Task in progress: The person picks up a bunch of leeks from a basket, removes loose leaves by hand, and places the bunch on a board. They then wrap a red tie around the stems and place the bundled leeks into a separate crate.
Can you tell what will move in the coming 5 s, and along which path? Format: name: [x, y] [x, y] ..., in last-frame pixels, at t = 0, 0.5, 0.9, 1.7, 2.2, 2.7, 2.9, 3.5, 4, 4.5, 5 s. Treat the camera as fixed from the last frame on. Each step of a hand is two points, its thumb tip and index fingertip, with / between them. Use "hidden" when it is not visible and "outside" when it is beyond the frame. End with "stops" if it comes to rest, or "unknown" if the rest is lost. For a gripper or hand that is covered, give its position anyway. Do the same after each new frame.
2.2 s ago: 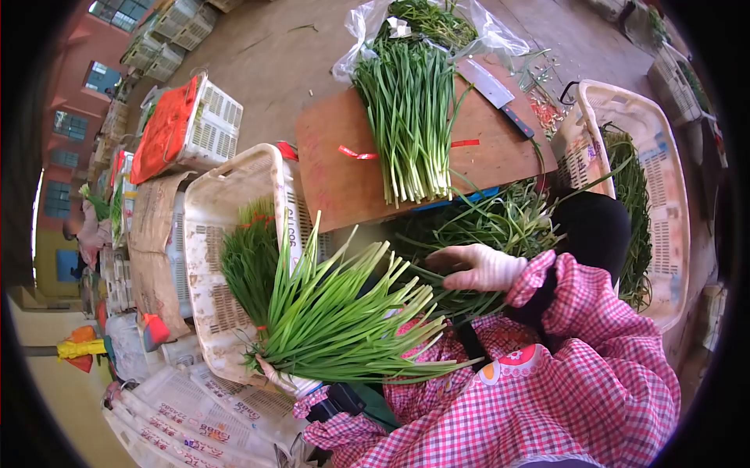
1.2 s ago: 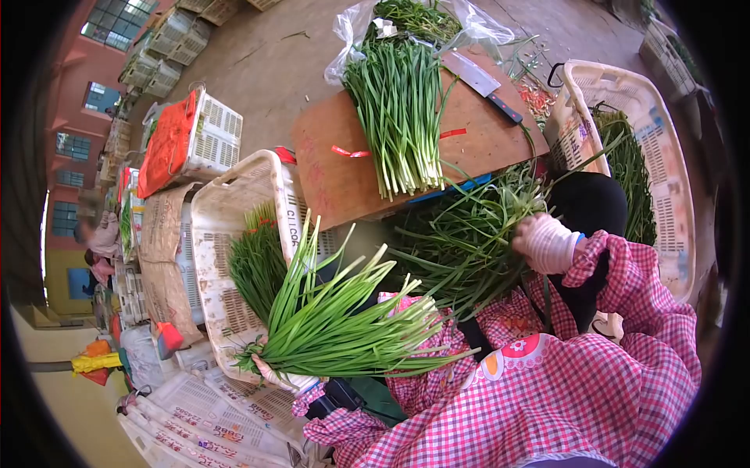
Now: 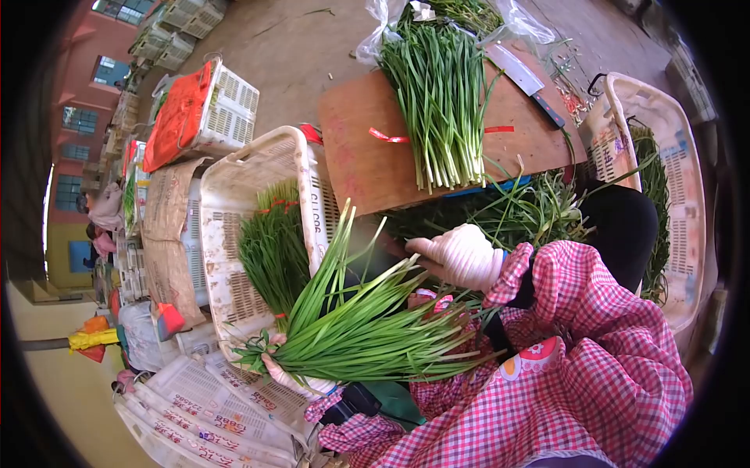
bunch of green leeks: [352, 328] [354, 329] [357, 339] [359, 331] [485, 308] [673, 140] [653, 162] [619, 160] [511, 136] [518, 138] [519, 137]
left hand: [266, 354]/[273, 346] [261, 355]/[269, 348] [260, 361]/[268, 356] [224, 353]/[247, 332] [475, 238]/[440, 179] [697, 193]/[692, 133] unknown
right hand: [425, 266]/[420, 251] [433, 288]/[431, 276] [537, 282]/[533, 270] [556, 297]/[532, 321] [570, 307]/[585, 151] [608, 322]/[602, 149] [643, 242]/[604, 191] [636, 152]/[606, 140] [540, 133]/[526, 133] [551, 193]/[555, 166] [529, 215]/[543, 216]

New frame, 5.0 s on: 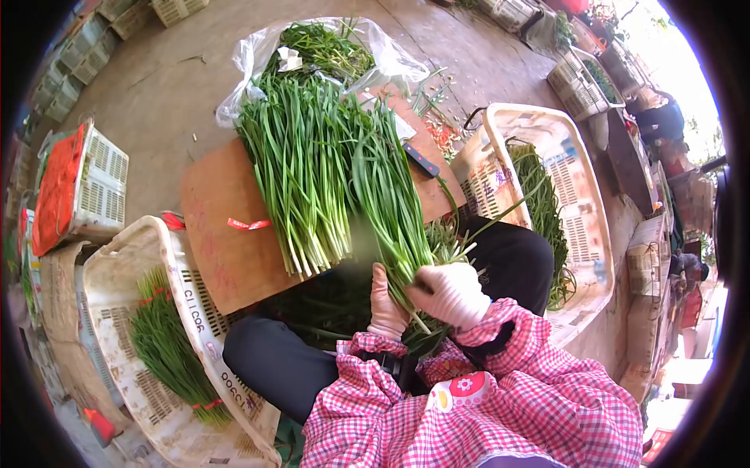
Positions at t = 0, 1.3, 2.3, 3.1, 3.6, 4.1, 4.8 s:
bunch of green leeks: [390, 205] [388, 205] [386, 204] [388, 205] [399, 205] [418, 228] [449, 267]
left hand: [372, 264]/[403, 250] [374, 275]/[406, 255] [399, 279]/[412, 266] [409, 284]/[420, 271] [393, 282]/[402, 278] unknown
right hand: [411, 289]/[427, 285] [416, 313]/[433, 304] [410, 249]/[410, 256] [471, 172]/[460, 166] [427, 268]/[429, 263] unknown

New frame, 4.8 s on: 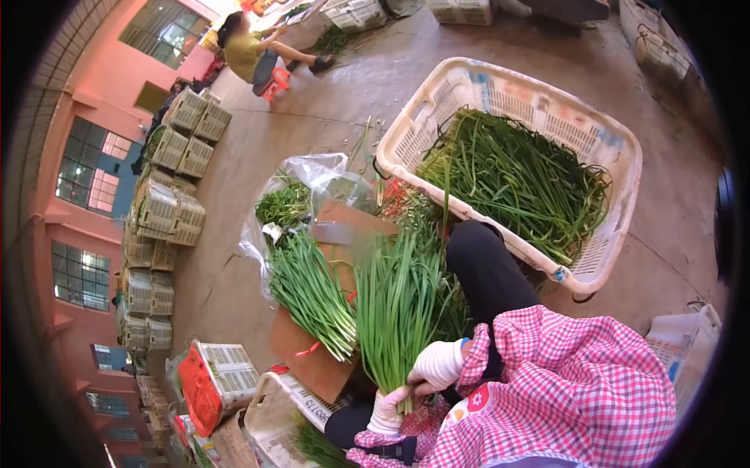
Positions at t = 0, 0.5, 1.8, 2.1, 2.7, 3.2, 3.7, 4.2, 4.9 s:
bunch of green leeks: [396, 314] [347, 366] [349, 414] [349, 413] [361, 402] [353, 395] [312, 408] [314, 386] [342, 360]
left hand: [403, 390]/[408, 378] [372, 445]/[376, 436] outside outside outside/[400, 467] outside/[374, 466] outside [349, 454]/[337, 448] [382, 432]/[370, 424]
right hand: [419, 392]/[420, 383] [420, 355]/[415, 354] [366, 350]/[361, 348] [362, 375]/[365, 357] [385, 301]/[373, 291] [361, 345]/[362, 354] [410, 314]/[412, 321] [390, 368]/[383, 365] [333, 380]/[326, 370]

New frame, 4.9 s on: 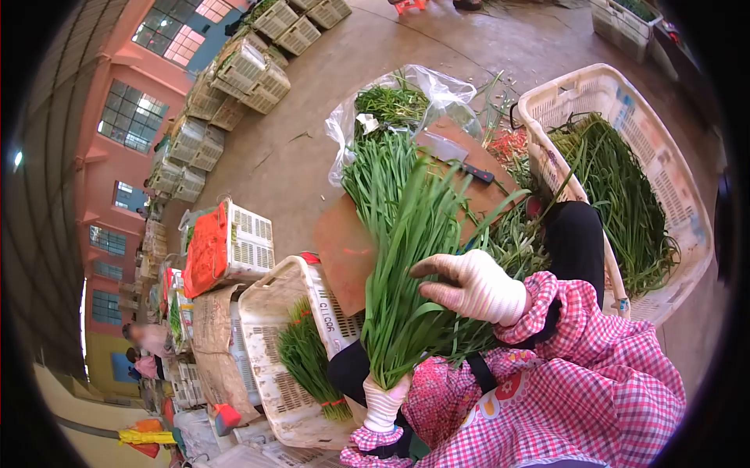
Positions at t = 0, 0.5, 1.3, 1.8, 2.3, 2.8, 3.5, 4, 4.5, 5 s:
bunch of green leeks: [408, 275] [417, 272] [387, 261] [318, 264] [359, 267] [382, 270] [366, 298] [374, 311] [392, 323] [394, 330]
left hand: [407, 372]/[400, 358] [416, 374]/[406, 361] [366, 346]/[343, 328] [322, 348]/[297, 334] [340, 355]/[307, 338] [354, 351]/[314, 333] [312, 370]/[279, 353] [306, 380]/[290, 366] [305, 393]/[298, 384] [300, 398]/[303, 382]
right hand: [427, 289]/[421, 274] [414, 301]/[410, 292] [554, 361]/[535, 367] [510, 326]/[496, 306] [451, 316]/[446, 298] [431, 324]/[423, 320] [525, 311]/[521, 297] [428, 340]/[411, 321] [505, 348]/[487, 352] [484, 264]/[476, 228]

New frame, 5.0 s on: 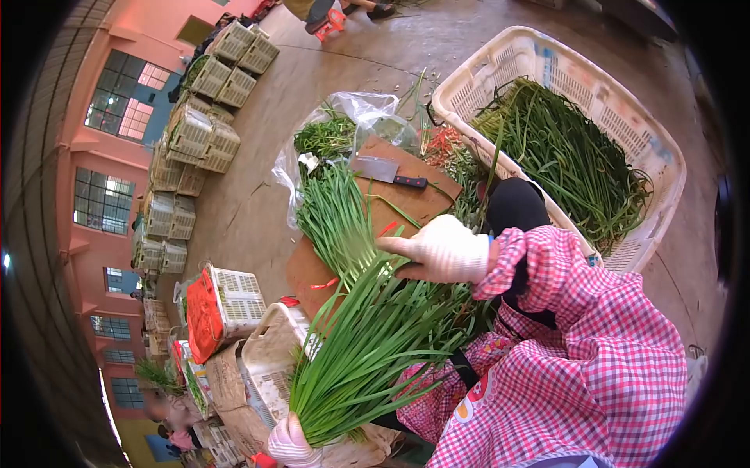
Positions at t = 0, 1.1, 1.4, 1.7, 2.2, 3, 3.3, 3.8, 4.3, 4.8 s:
bunch of green leeks: [361, 349] [338, 362] [330, 363] [326, 361] [233, 288] [344, 220] [284, 229] [319, 235] [313, 240] [313, 240]
left hand: [295, 425]/[292, 410] [316, 428]/[293, 422] [320, 428]/[291, 424] [322, 422]/[290, 416] [254, 371]/[215, 356] [402, 304]/[341, 281] [337, 282]/[310, 269] [351, 275]/[339, 268] [323, 272]/[337, 273] [328, 274]/[342, 282]
right hand: [405, 275]/[387, 245] [400, 303]/[390, 281] [440, 207]/[435, 227] [431, 266]/[399, 230] [388, 392]/[366, 367] [357, 224]/[349, 228] [287, 242]/[291, 244] [324, 240]/[328, 219] [380, 316]/[377, 308] [327, 317]/[329, 324]

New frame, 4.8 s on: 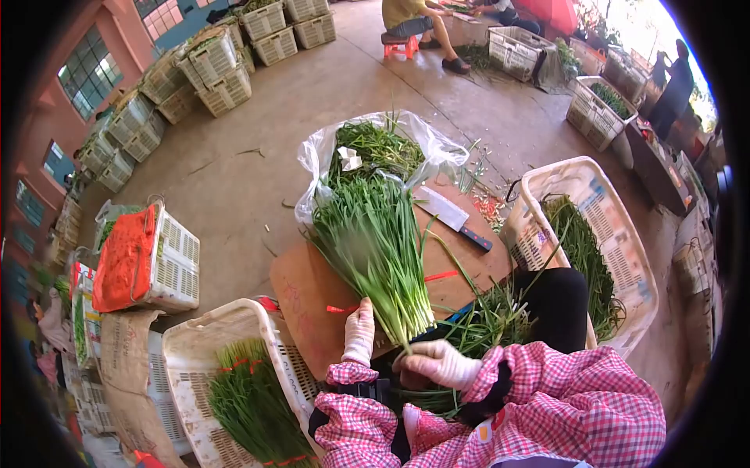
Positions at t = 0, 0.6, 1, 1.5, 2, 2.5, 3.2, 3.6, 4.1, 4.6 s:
red tie: [342, 310] [342, 310] [342, 310] [342, 310] [341, 310] [351, 305] [348, 309] [346, 312] [355, 319] [355, 316]
left hand: [367, 299]/[377, 313] [390, 305]/[375, 316] [396, 310]/[377, 315] [351, 320]/[353, 322] [347, 305]/[348, 307] [360, 299]/[363, 305] [352, 305]/[355, 307] [349, 312]/[352, 313] [357, 315]/[358, 310] [361, 317]/[361, 317]
right hand: [405, 360]/[397, 368] [401, 336]/[410, 338] [392, 308]/[380, 295] [380, 304]/[367, 297] [381, 300]/[370, 294] [380, 296]/[367, 286] [445, 280]/[449, 275] [453, 278]/[454, 275] [456, 277]/[441, 268] [429, 292]/[423, 289]

